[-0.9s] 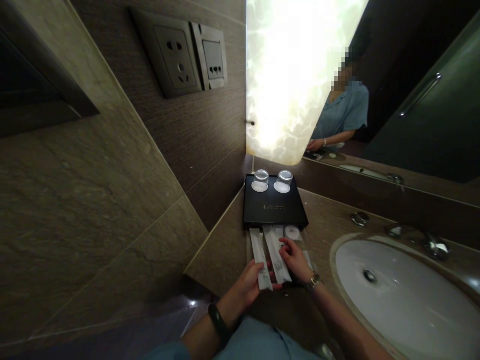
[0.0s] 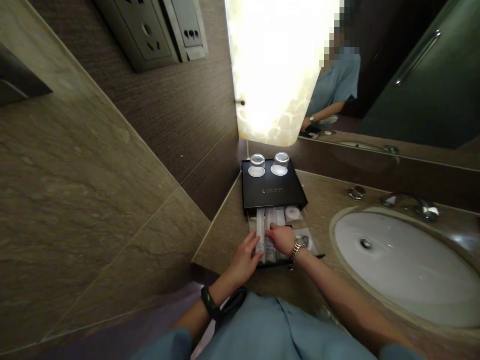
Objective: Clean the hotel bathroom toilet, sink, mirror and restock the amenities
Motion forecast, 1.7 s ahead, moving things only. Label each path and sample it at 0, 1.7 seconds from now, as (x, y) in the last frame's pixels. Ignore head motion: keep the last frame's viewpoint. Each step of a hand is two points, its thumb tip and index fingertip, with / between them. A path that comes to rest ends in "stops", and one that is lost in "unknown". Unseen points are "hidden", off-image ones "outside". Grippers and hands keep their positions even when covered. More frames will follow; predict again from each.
round white wrapped soap: (293, 213) (377, 278)
left hand: (262, 253)/(264, 239) (351, 268)/(338, 263)
right hand: (270, 237)/(267, 239) (384, 282)/(377, 272)

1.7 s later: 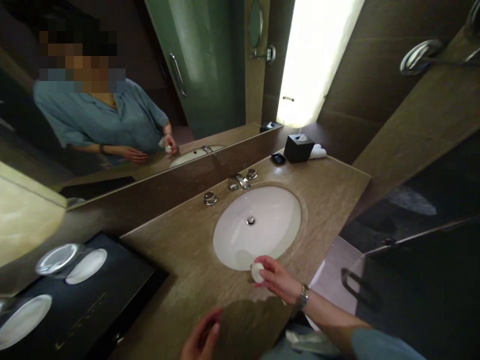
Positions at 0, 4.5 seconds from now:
round white wrapped soap: (257, 272) (280, 154)
left hand: (232, 305)/(232, 296) (319, 162)/(317, 154)
right hand: (258, 275)/(255, 264) (306, 150)/(300, 149)

